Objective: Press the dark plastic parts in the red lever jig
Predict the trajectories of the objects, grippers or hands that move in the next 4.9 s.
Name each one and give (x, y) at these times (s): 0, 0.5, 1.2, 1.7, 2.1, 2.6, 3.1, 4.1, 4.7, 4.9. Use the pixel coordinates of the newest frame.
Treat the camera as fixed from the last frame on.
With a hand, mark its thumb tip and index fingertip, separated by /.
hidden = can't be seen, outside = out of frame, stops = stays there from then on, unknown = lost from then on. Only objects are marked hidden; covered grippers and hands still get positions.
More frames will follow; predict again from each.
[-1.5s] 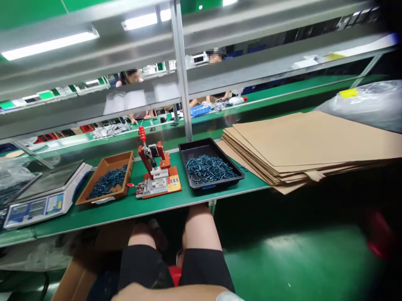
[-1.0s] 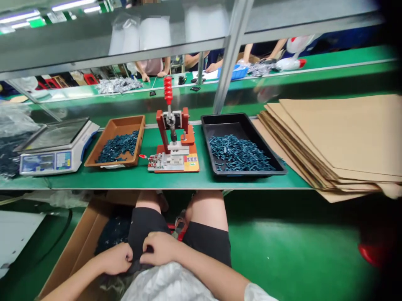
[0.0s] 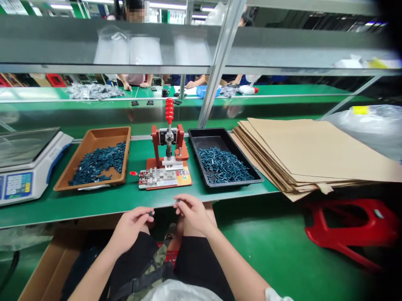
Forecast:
red press lever handle: (170, 110) (170, 110) (170, 110) (170, 110) (170, 110) (170, 110) (170, 110) (180, 144) (166, 114) (166, 114)
sliding metal fixture with small red toggle: (148, 177) hidden hidden hidden hidden (162, 175) (157, 178) stops
flat dark teal plastic part: (151, 213) (164, 174) hidden hidden hidden hidden hidden hidden hidden hidden
thin dark teal plastic pin: (177, 202) (180, 173) hidden hidden hidden hidden hidden hidden hidden hidden
left hand: (150, 215)/(153, 212) (164, 175)/(165, 176) (168, 179)/(168, 174) (167, 181)/(167, 175) (167, 181)/(167, 177) (152, 163)/(143, 153) (156, 138)/(144, 123) (190, 145)/(189, 141) (161, 139)/(151, 121) (155, 171)/(152, 165)
right hand: (178, 202)/(173, 199) (183, 175)/(178, 175) (177, 175)/(176, 174) (171, 175)/(169, 172) (173, 174)/(168, 172) (173, 174)/(169, 170) (175, 172)/(171, 170) (177, 173)/(171, 170) (175, 172)/(170, 167) (172, 174)/(168, 166)

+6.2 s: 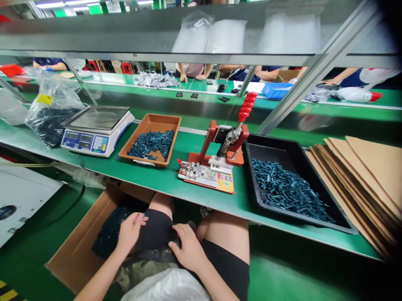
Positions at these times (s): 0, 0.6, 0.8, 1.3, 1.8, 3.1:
left hand: (144, 214)/(146, 218) (136, 217)/(135, 212) (152, 253)/(151, 240) (147, 281)/(150, 264) (138, 291)/(141, 273) (108, 260)/(115, 254)
right hand: (173, 243)/(171, 228) (175, 241)/(175, 244) (177, 237)/(178, 248) (193, 278)/(188, 264) outside/(215, 298) (167, 243)/(172, 240)

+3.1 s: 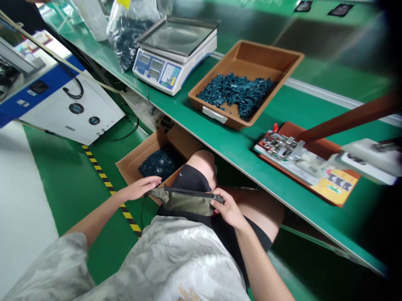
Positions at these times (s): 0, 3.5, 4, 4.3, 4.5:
right hand: (210, 199)/(213, 199) (395, 287)/(379, 267) outside outside outside/(387, 209)

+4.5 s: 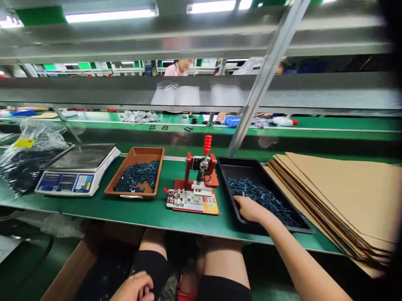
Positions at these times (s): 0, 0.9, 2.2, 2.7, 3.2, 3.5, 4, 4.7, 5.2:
sliding metal fixture with small red toggle: (177, 197) (177, 197) hidden hidden hidden hidden hidden (189, 194) (189, 195)
flat dark teal plastic part: hidden (144, 175) hidden hidden hidden hidden (193, 200) hidden hidden
thin dark teal plastic pin: hidden (207, 205) hidden (202, 200) hidden hidden hidden hidden hidden
right hand: (239, 208)/(230, 207) (208, 205)/(209, 204) unknown

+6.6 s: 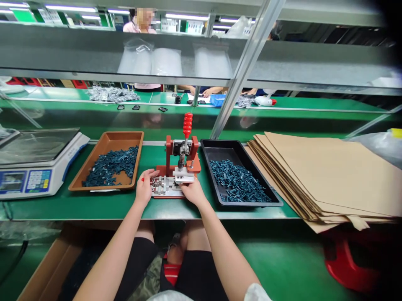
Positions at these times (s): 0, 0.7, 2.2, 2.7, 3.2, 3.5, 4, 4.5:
flat dark teal plastic part: hidden hidden (102, 171) (156, 183) hidden hidden hidden hidden
thin dark teal plastic pin: hidden hidden (223, 176) (189, 192) (193, 188) (191, 187) hidden hidden
left hand: (146, 170)/(153, 170) (107, 249)/(111, 250) (110, 170)/(106, 171) (152, 183)/(157, 179) (173, 181)/(173, 182) (174, 182)/(174, 181) (176, 189)/(176, 183) (176, 189)/(176, 184)
right hand: (179, 183)/(176, 177) (178, 230)/(170, 223) (227, 176)/(223, 177) (192, 194)/(189, 194) (195, 189)/(192, 188) (195, 187)/(192, 186) (181, 184)/(177, 182) (181, 184)/(177, 181)

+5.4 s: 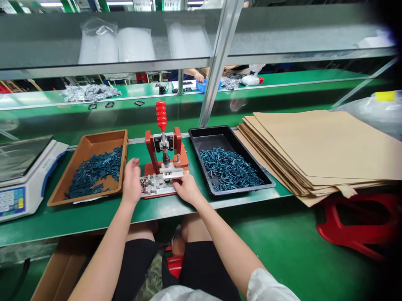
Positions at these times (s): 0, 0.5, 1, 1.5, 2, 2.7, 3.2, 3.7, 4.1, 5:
red press lever handle: (161, 115) (161, 115) (167, 159) (169, 153) (158, 117) stops
thin dark teal plastic pin: hidden hidden hidden hidden hidden hidden hidden hidden (215, 180) (193, 190)
left hand: (141, 170)/(138, 159) (151, 145)/(141, 129) (179, 163)/(178, 147) (183, 159)/(176, 142) (151, 138)/(149, 121) (134, 175)/(138, 172) (151, 224)/(149, 211) (98, 268)/(97, 264) (92, 194)/(94, 191) (97, 176)/(94, 177)
right hand: (173, 180)/(167, 179) (174, 178)/(170, 176) (173, 178)/(169, 174) (176, 178)/(170, 177) (176, 178)/(169, 175) (173, 177)/(164, 172) (166, 217)/(159, 218) (215, 176)/(214, 174) (216, 184)/(213, 185) (196, 189)/(193, 188)

